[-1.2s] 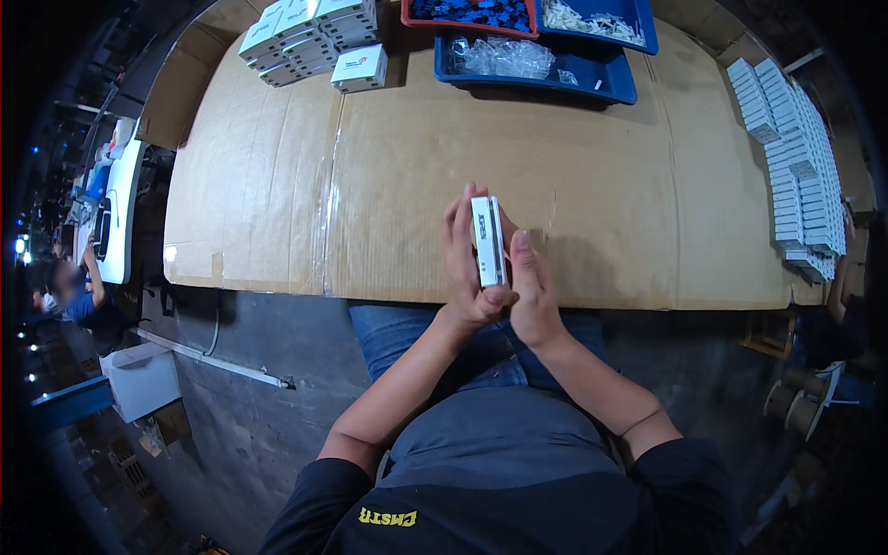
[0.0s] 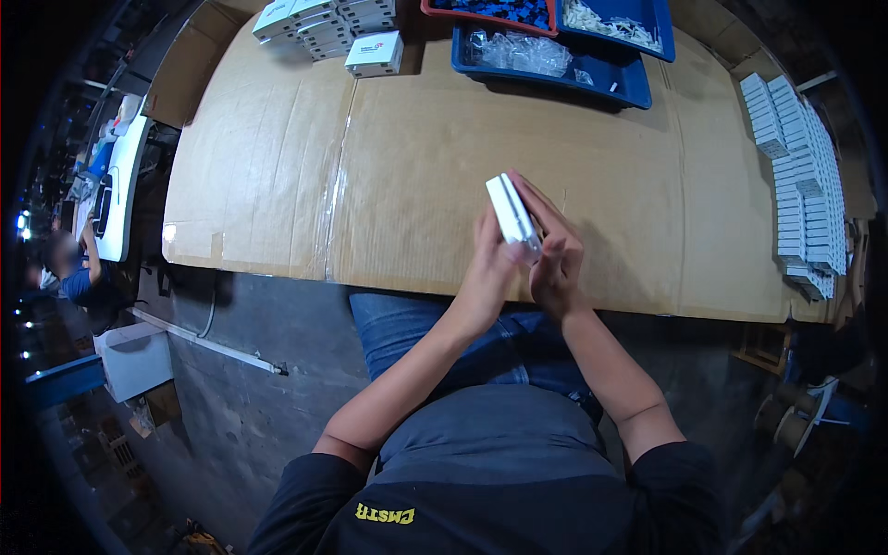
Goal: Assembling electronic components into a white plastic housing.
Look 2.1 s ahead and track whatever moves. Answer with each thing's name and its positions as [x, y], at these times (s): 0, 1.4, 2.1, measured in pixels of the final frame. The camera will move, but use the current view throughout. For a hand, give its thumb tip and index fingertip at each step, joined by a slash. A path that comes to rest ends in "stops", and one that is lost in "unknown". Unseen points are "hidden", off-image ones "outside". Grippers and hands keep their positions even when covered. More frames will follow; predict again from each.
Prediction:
white plastic housing: [513, 215] [482, 213] [490, 213]
left hand: [507, 232]/[508, 201] [476, 205]/[490, 192] [493, 230]/[475, 183]
right hand: [545, 247]/[514, 189] [509, 248]/[501, 205] [505, 245]/[500, 202]

